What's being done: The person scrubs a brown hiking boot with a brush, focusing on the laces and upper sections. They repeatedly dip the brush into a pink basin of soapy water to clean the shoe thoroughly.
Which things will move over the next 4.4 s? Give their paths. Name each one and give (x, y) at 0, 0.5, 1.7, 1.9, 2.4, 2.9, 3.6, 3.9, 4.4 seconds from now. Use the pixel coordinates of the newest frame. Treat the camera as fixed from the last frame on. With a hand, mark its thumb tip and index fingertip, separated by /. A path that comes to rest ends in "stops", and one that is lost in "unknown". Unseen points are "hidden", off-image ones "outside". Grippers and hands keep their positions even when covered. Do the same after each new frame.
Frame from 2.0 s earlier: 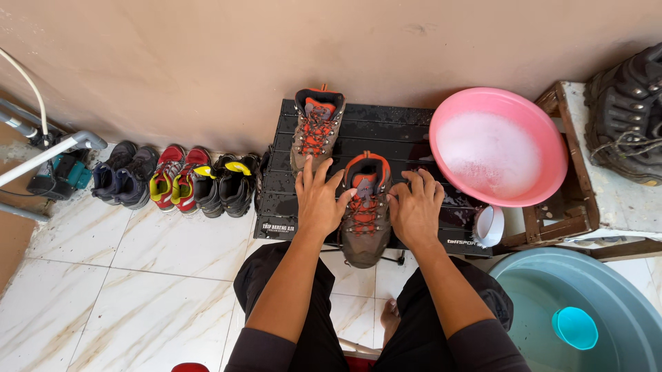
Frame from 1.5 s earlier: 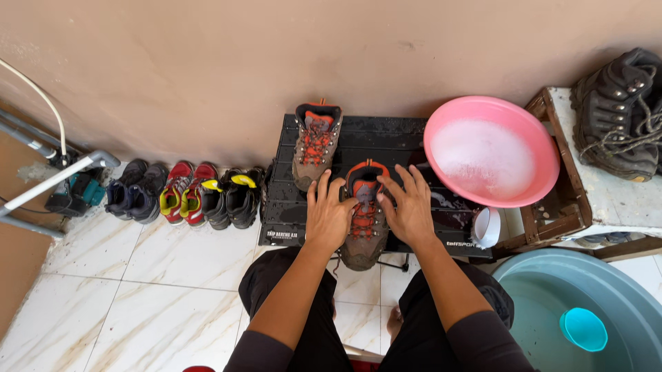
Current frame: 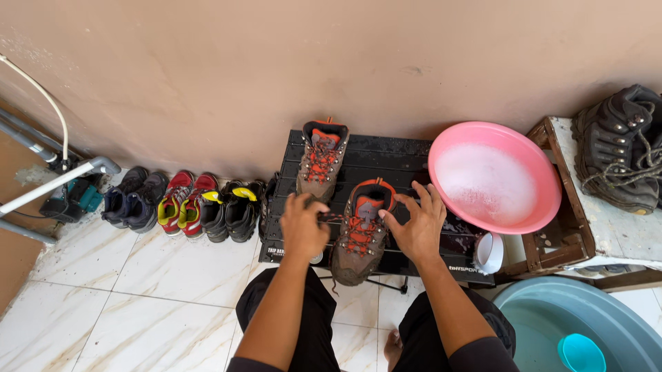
dark speckled boot lace: (346, 225) (361, 238) (362, 237) (344, 229) (353, 236) (369, 237) (374, 235) (380, 232) (389, 227)
left hand: (324, 228)/(326, 214) (350, 225)/(347, 215) (354, 233)/(349, 228) (313, 214)/(307, 215) (315, 214)/(308, 201) (358, 212)/(359, 200) stops
right hand: (381, 211)/(396, 198) (384, 211)/(394, 197) (387, 211)/(398, 196) (389, 213)/(399, 197) (388, 214)/(398, 202) (384, 233)/(383, 228) (404, 229)/(407, 230) (402, 226)/(406, 226) (422, 221)/(425, 224)

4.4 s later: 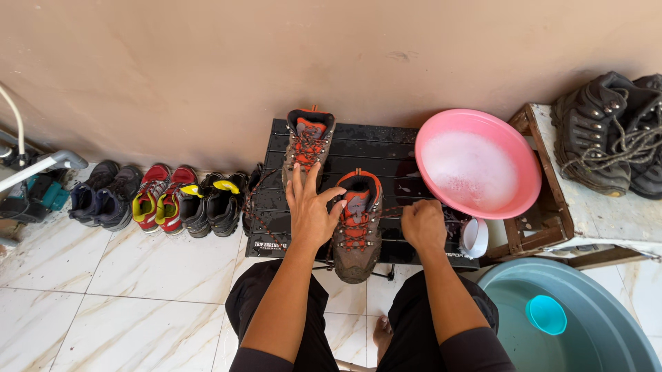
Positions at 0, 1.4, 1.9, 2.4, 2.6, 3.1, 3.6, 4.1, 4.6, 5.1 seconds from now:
dark speckled boot lace: (378, 217) (380, 222) (382, 223) (381, 218) (380, 219) (382, 215) (386, 215) (442, 224) stops
left hand: (343, 199)/(342, 191) (344, 202)/(343, 192) (346, 201)/(346, 191) (347, 202)/(346, 192) (346, 201)/(346, 190) (345, 203)/(343, 195) (364, 226)/(364, 221) (369, 222)/(364, 217) (364, 219)/(359, 219) (365, 218)/(364, 214)
right hand: (409, 209)/(412, 213) (417, 217)/(419, 208) (411, 216)/(415, 196) (405, 219)/(404, 206) (392, 220)/(392, 206) (401, 221)/(404, 216) (394, 221)/(401, 213) (374, 211)/(387, 195) (372, 209)/(384, 184) (374, 200)/(387, 182)

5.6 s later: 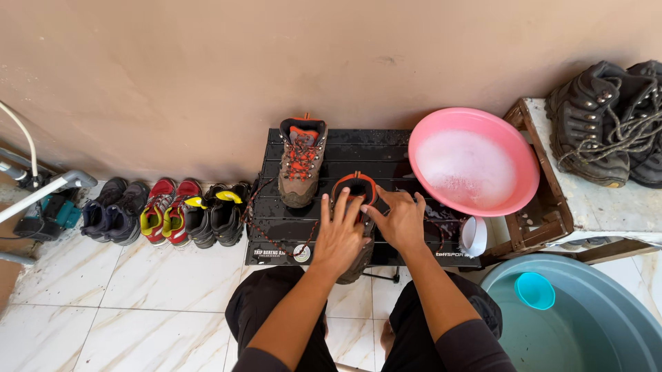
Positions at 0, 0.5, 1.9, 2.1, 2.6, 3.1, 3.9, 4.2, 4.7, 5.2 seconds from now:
dark speckled boot lace: (437, 226) (437, 226) (375, 240) (381, 246) (372, 224) (386, 243) (379, 229) stops
left hand: (368, 239)/(359, 227) (368, 247)/(361, 240) (361, 231)/(336, 191) (362, 226)/(339, 210) (361, 240)/(331, 198) (363, 239)/(349, 186) (366, 262)/(359, 196) (366, 259)/(358, 195) stops
right hand: (365, 207)/(377, 187) (369, 204)/(381, 185) (383, 238)/(385, 241) (396, 253)/(398, 256) (377, 220)/(385, 205) (401, 262)/(403, 263) (383, 226)/(386, 223) (382, 223)/(385, 224) (377, 222)/(382, 229) (381, 227)/(387, 230)

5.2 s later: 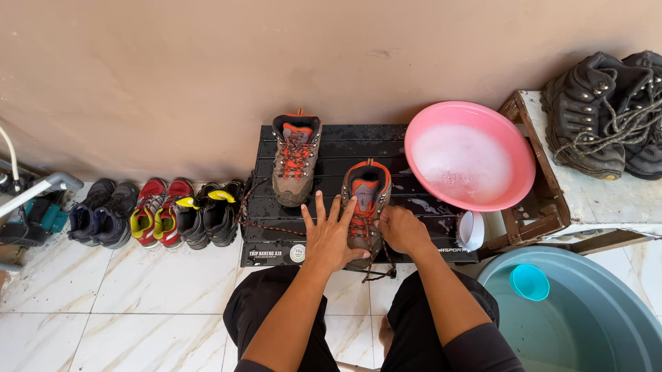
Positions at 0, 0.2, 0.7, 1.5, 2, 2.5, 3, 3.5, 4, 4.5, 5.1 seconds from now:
dark speckled boot lace: (374, 225) (375, 225) (374, 225) (379, 216) (378, 216) (377, 214) (378, 214) (376, 216) (377, 224) (376, 225) (384, 215)
left hand: (366, 255)/(355, 198) (367, 257)/(354, 197) (366, 260)/(354, 199) (369, 257)/(354, 197) (369, 258)/(355, 198) (371, 258)/(355, 198) (370, 258)/(355, 198) (370, 258)/(355, 197) (371, 257)/(356, 197) (371, 259)/(356, 199) (390, 230)/(370, 216)
right hand: (378, 224)/(383, 227) (381, 227)/(384, 227) (378, 230)/(381, 228) (388, 209)/(388, 205) (387, 208)/(388, 212) (382, 205)/(386, 208) (387, 204)/(386, 204) (381, 210)/(388, 204) (384, 221)/(389, 227) (380, 226)/(385, 229) (385, 204)/(387, 206)

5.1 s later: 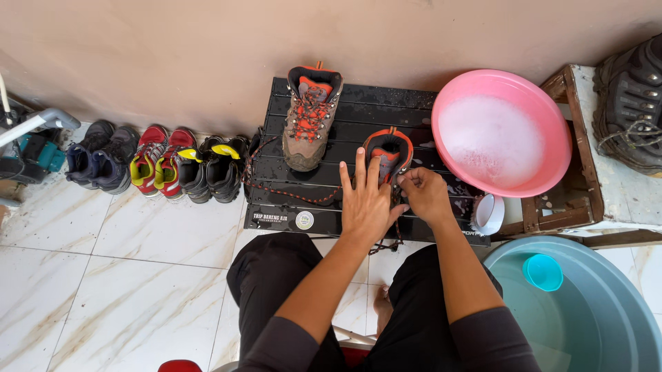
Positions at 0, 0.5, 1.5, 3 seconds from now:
dark speckled boot lace: (397, 190) (395, 189) (394, 190) (380, 197)
left hand: (404, 208)/(384, 191) (396, 201)/(384, 191) (387, 200)/(382, 198) (357, 198)/(353, 184)
right hand: (400, 179)/(401, 181) (399, 184)/(400, 178) (396, 186)/(399, 183) (392, 208)/(395, 206)

